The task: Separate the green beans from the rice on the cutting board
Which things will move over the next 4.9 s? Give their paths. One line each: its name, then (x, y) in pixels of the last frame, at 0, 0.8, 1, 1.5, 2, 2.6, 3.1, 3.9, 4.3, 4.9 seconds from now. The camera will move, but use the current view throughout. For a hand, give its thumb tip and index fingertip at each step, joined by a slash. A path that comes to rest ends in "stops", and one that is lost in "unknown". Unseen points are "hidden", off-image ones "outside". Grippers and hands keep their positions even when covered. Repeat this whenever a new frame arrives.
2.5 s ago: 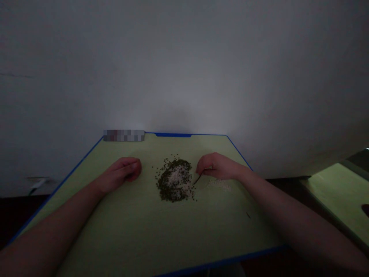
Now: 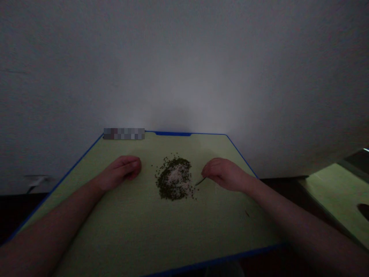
clear plastic protractor: (202, 181) (206, 188) (206, 193) (206, 196) (200, 199) (191, 205) (182, 223) (186, 254) (194, 228) (203, 202)
small cluster of green beans: hidden hidden (198, 197) (198, 198) (195, 201) (187, 213) (183, 236) hidden hidden hidden
right hand: (207, 175)/(203, 181) (213, 188)/(204, 183) (215, 194)/(205, 190) (216, 198)/(205, 193) (211, 198)/(199, 194) (202, 203)/(189, 196) (195, 219)/(180, 218) (201, 254)/(185, 249) (209, 241)/(197, 234) (213, 215)/(203, 210)

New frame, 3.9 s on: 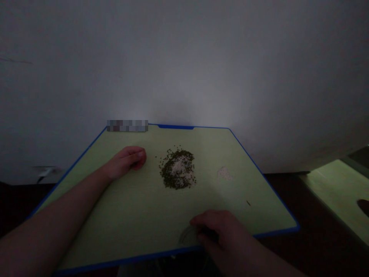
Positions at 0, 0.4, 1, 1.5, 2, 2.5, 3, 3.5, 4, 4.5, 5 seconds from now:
clear plastic protractor: (190, 235) (198, 213) (206, 191) (195, 192) (206, 189) (214, 182) (202, 184) (211, 177) (211, 177) (205, 185) (203, 187)
right hand: (204, 236)/(189, 231) (212, 224)/(201, 218) (215, 202)/(206, 198) (198, 208)/(195, 206) (213, 200)/(207, 197) (220, 191)/(214, 189) (208, 196)/(204, 195) (218, 181)/(211, 182) (217, 183)/(211, 185) (214, 190)/(207, 191) (212, 192)/(205, 194)

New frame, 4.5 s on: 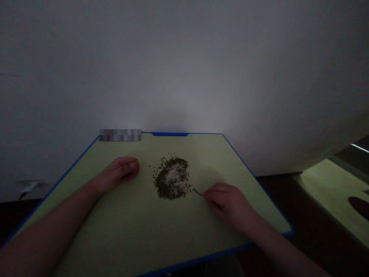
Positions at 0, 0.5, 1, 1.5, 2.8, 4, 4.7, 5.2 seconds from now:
clear plastic protractor: (199, 194) (198, 196) (196, 202) (207, 186) (206, 181) (202, 173) (197, 160) (199, 172)
right hand: (209, 198)/(202, 200) (206, 201)/(200, 203) (204, 208)/(195, 208) (212, 194)/(206, 194) (211, 188)/(206, 188) (205, 165)/(201, 169) (203, 155)/(196, 154) (204, 169)/(198, 163)

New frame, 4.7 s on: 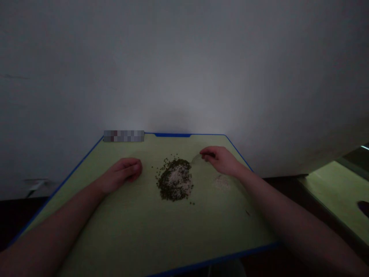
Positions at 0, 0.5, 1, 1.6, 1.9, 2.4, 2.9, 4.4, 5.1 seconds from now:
clear plastic protractor: (199, 162) (201, 173) (202, 182) (208, 189) (211, 191) (207, 195) (205, 192) (203, 191) (203, 190)
right hand: (205, 157)/(199, 156) (207, 171)/(200, 164) (210, 179)/(202, 172) (215, 188)/(207, 181) (218, 191)/(210, 183) (215, 194)/(207, 187) (213, 191)/(206, 185) (212, 190)/(204, 184) (212, 188)/(205, 181)

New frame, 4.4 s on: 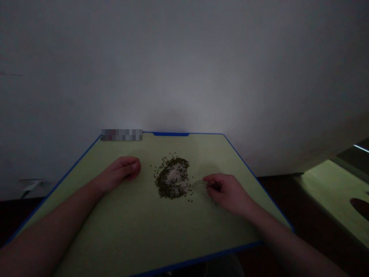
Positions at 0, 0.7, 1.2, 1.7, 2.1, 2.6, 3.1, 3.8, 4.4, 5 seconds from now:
clear plastic protractor: (201, 189) (201, 188) (200, 186) (214, 186) (204, 182) (211, 173) (207, 178) (208, 164) (205, 170) (204, 179)
right hand: (210, 188)/(202, 182) (210, 186)/(203, 180) (208, 184)/(200, 178) (219, 182)/(214, 175) (212, 182)/(205, 175) (217, 173)/(210, 166) (214, 177)/(208, 171) (216, 162)/(210, 164) (215, 168)/(207, 169) (212, 181)/(203, 177)

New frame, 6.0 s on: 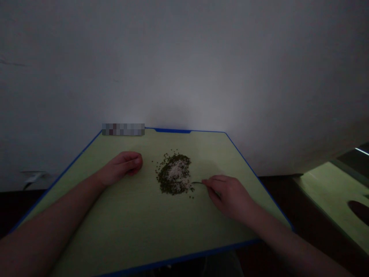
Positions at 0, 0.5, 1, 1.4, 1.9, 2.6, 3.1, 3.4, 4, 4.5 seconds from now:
clear plastic protractor: (201, 184) (202, 187) (204, 193) (207, 185) (201, 194) (195, 193) (196, 193) (188, 200) (189, 231) (179, 226)
small cluster of green beans: hidden hidden (191, 195) (192, 194) (191, 195) (189, 196) (188, 208) (188, 210) (186, 244) (180, 254)
right hand: (210, 189)/(199, 185) (212, 191)/(201, 187) (216, 197)/(204, 193) (215, 191)/(204, 186) (212, 199)/(199, 194) (205, 198)/(193, 194) (205, 190)/(195, 188) (198, 193)/(189, 194) (201, 226)/(202, 237) (189, 218)/(176, 215)

